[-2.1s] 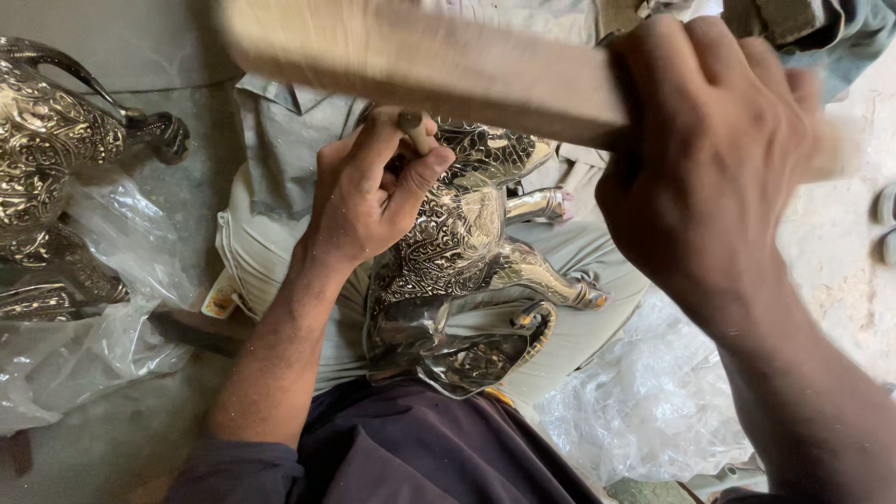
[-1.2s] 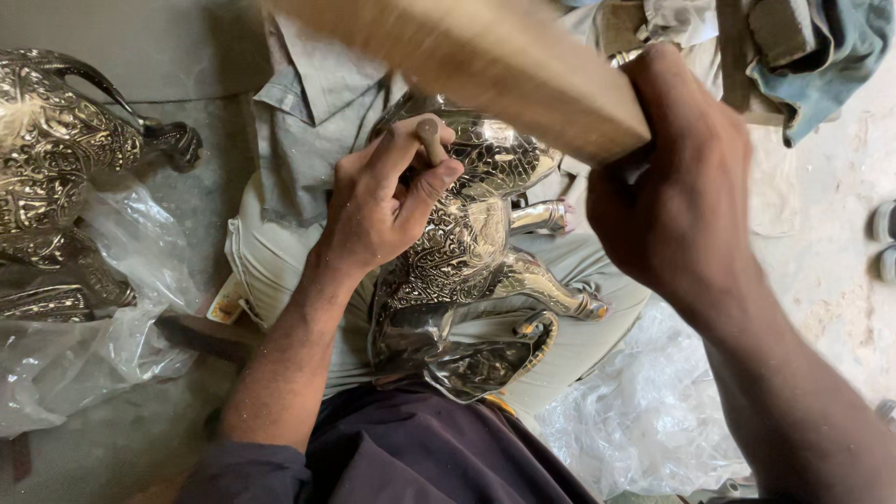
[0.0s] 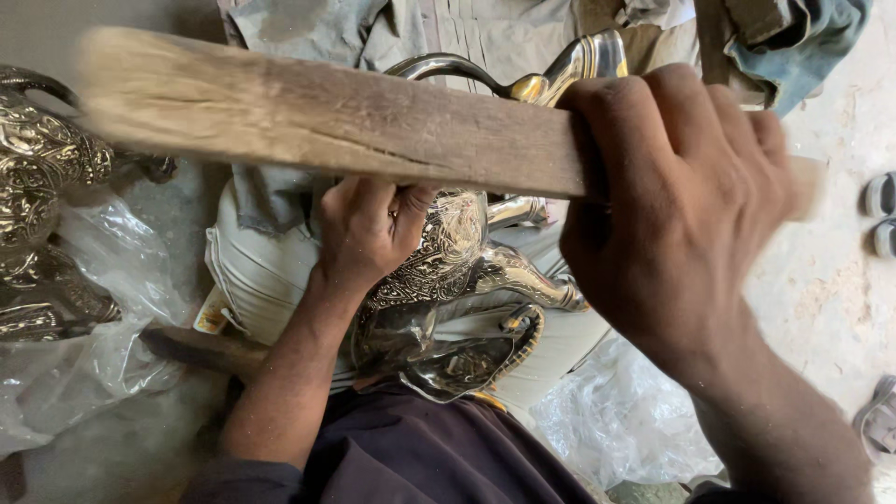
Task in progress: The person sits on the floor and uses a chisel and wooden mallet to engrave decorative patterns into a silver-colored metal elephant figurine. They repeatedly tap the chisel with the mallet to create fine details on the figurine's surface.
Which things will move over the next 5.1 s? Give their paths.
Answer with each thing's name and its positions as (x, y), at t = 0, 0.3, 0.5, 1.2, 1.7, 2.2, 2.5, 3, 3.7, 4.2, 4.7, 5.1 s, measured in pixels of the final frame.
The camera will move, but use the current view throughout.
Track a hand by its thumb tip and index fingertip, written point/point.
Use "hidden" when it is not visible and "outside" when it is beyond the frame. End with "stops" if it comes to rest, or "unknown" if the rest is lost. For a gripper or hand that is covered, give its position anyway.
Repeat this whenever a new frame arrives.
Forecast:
wooden mallet stick: (462, 140) (422, 154) (493, 159) (425, 144) (469, 143) (628, 205) (634, 274) (592, 218) (727, 211) (647, 193) (604, 224) (659, 219)
small metal chisel: hidden hidden hidden hidden hidden (400, 137) (545, 141) (534, 141) (520, 142) (538, 171) (544, 171) (501, 116)
left hand: (423, 178)/(407, 165) (421, 183)/(408, 173) (429, 187)/(412, 178) (425, 181)/(413, 173) (433, 178)/(426, 152) (433, 141)/(412, 126) (533, 193)/(547, 135) (512, 174)/(550, 159) (513, 176)/(540, 124) (509, 182)/(545, 155) (515, 182)/(546, 151) (511, 149)/(516, 109)
right hand: (598, 138)/(585, 124) (579, 162)/(576, 141) (600, 139)/(593, 122) (570, 161)/(584, 138) (603, 166)/(607, 158) (608, 261)/(648, 271) (580, 316)/(596, 313) (592, 280)/(632, 282) (656, 277)/(714, 253) (624, 277)/(660, 263) (599, 298)/(630, 285) (587, 295)/(629, 309)

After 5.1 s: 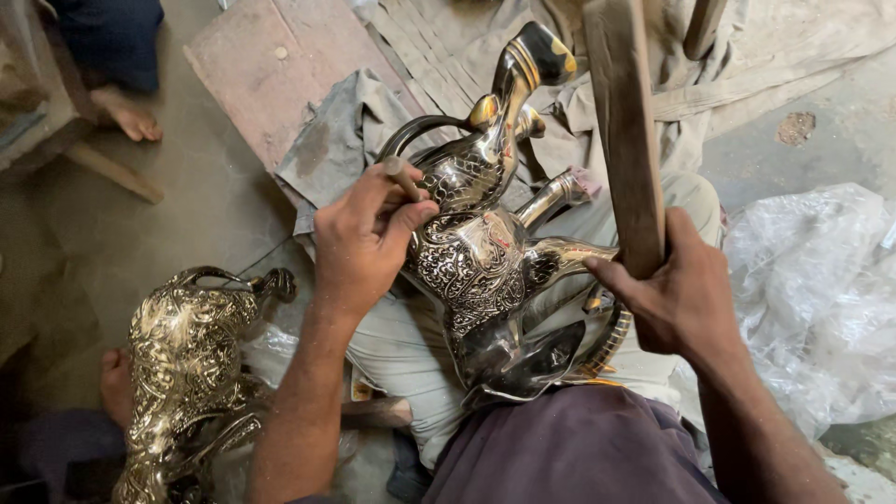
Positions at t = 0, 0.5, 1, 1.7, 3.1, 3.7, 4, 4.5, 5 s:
wooden mallet stick: (630, 161) (638, 128) (544, 176) (574, 146) (506, 141) (664, 210) (536, 198) (458, 175) (468, 206)
small metal chisel: (407, 185) (441, 197) (435, 213) (453, 196) (415, 193) (297, 415) (274, 475) hidden hidden
left hand: (432, 201)/(416, 173) (453, 214)/(442, 179) (447, 219)/(440, 183) (444, 220)/(445, 183) (428, 217)/(409, 187) (322, 406)/(306, 402) (294, 466)/(281, 470) (391, 466)/(369, 458) (366, 440)/(327, 430)
right hand: (598, 266)/(652, 257) (594, 206)/(619, 179) (617, 196)/(604, 168) (582, 212)/(610, 187) (558, 195)/(565, 162) (622, 265)/(643, 252) (530, 265)/(546, 209) (501, 219)/(504, 181) (516, 261)/(519, 221)

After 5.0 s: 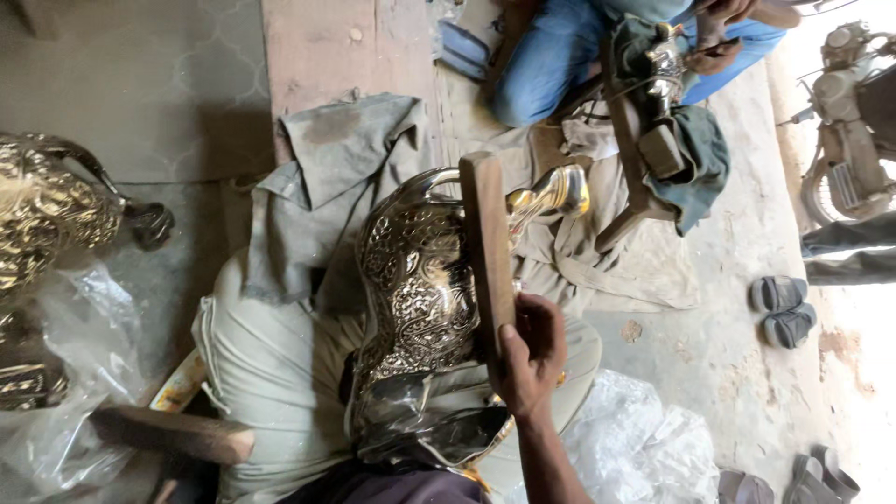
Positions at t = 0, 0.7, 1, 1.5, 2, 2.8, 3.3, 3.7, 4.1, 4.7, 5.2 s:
wooden mallet stick: (490, 266) (487, 283) (479, 286) (485, 280) (482, 263) (492, 262) (491, 257) (485, 258) (483, 257) stops
small metal chisel: hidden hidden hidden (552, 311) (512, 331) (563, 286) (566, 291) (518, 280) (533, 277) (501, 320) (503, 307)
gray sharpening stone: hidden (490, 291) (483, 292) (483, 288) (489, 278) (544, 281) (535, 286) (506, 288) (498, 286) (504, 269) (500, 266)
left hand: (190, 448)/(143, 417) (488, 324)/(493, 242) (489, 318)/(487, 246) (507, 317)/(475, 247) (505, 326)/(491, 232) (465, 284)/(456, 203) (496, 256)/(449, 162) (524, 229)/(512, 233) (540, 258)/(515, 248) (532, 257)/(508, 239) (529, 255)/(508, 239)
right hand: (508, 329)/(523, 300) (519, 333)/(538, 293) (491, 297)/(525, 271) (557, 298)/(576, 275) (515, 334)/(533, 308) (541, 287)/(532, 264) (531, 301)/(540, 267) (475, 294)/(522, 249) (512, 280)/(523, 264) (503, 342)/(510, 311) (508, 325)/(509, 296)

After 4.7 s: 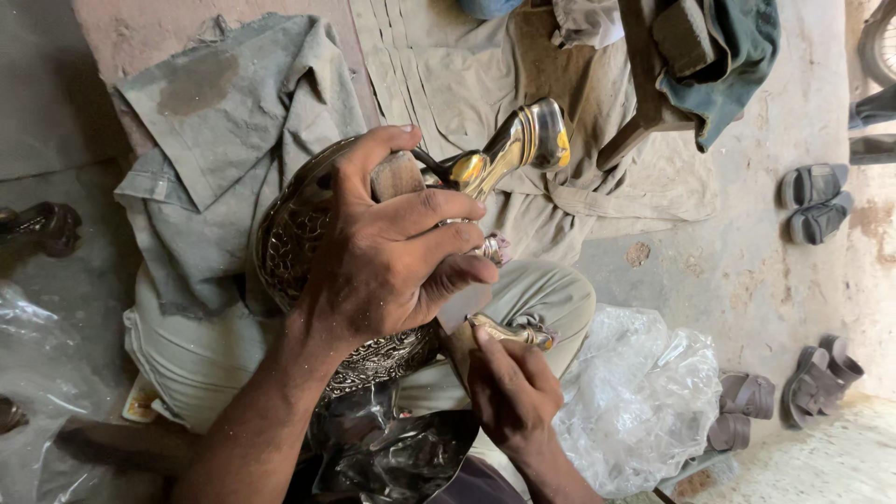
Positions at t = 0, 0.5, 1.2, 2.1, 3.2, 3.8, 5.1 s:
wooden mallet stick: (434, 266) (431, 265) (438, 276) (426, 264) (425, 253) (429, 271) (430, 291)
small metal chisel: (475, 328) (473, 322) (468, 308) (460, 293) (471, 288) (474, 299) (474, 321)
gray sharpening stone: (465, 294) (457, 292) (468, 297) (454, 287) (440, 286) (446, 299) (451, 314)
left hand: (503, 281)/(473, 244) (497, 283)/(473, 243) (483, 248)/(469, 240) (473, 249)/(465, 230) (472, 256)/(462, 231) (482, 266)/(467, 236) (485, 276)/(462, 247)
right hand: (478, 350)/(484, 323) (481, 340)/(478, 315) (486, 333)/(480, 312) (485, 324)/(476, 302) (488, 307)/(472, 289) (500, 306)/(482, 285) (494, 316)/(484, 303)

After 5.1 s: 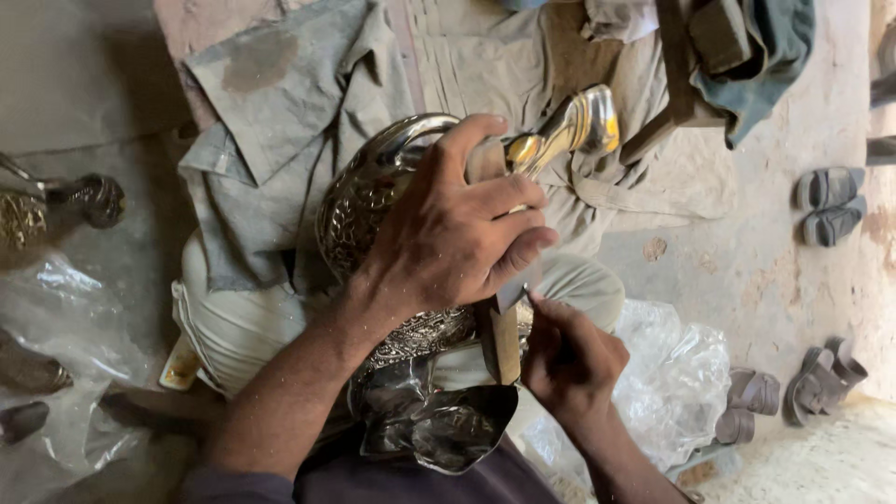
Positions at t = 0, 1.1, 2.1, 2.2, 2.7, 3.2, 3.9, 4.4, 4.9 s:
wooden mallet stick: (493, 262) (486, 256) (477, 244) (472, 241) (471, 241) (473, 257) (478, 258) (468, 258) (482, 247)
small metal chisel: (529, 294) (536, 271) (533, 257) (526, 262) (532, 256) (526, 288) (535, 275) (524, 274) (546, 297)
gray sharpening stone: (517, 283) (510, 280) (504, 275) (498, 273) (494, 273) (495, 284) (502, 285) (492, 284) (507, 270)
left hand: (556, 244)/(525, 219) (550, 247)/(520, 218) (532, 244)/(511, 217) (529, 242)/(512, 210) (535, 247)/(510, 217) (536, 247)/(517, 214) (540, 254)/(513, 223) (541, 247)/(512, 219) (545, 238)/(518, 212)
right hand: (549, 290)/(542, 276) (552, 291)/(543, 280) (547, 285)/(541, 281) (545, 285)/(541, 281) (553, 278)/(542, 271) (548, 281)/(540, 270) (554, 282)/(544, 272) (548, 277)/(537, 266) (538, 318)/(554, 286)

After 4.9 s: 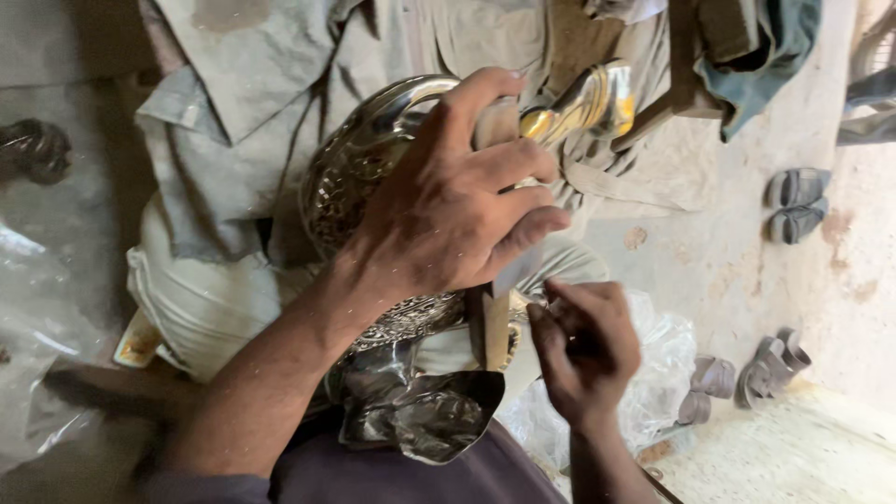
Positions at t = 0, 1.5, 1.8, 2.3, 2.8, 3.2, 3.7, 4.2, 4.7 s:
wooden mallet stick: (491, 238) (493, 207) (490, 208) (489, 216) (485, 230) (480, 239) (475, 254) (473, 267) (471, 265)
small metal chisel: (546, 297) hidden hidden (514, 271) (512, 277) (512, 265) (514, 259) (518, 276) (511, 286)
gray sharpening stone: (517, 266) (503, 263) (502, 227) (504, 252) (501, 259) (496, 263) (488, 277) (487, 286) (485, 284)
left hand: (565, 234)/(532, 203) (557, 215)/(532, 184) (565, 225)/(538, 183) (560, 226)/(538, 195) (539, 197)/(516, 190) (538, 199)/(515, 194) (537, 207)/(515, 203) (534, 213)/(522, 190) (536, 212)/(512, 204)
right hand: (535, 318)/(556, 286) (469, 286)/(544, 252) (470, 276)/(526, 250) (511, 288)/(528, 270) (522, 295)/(525, 276) (520, 287)/(524, 269) stops

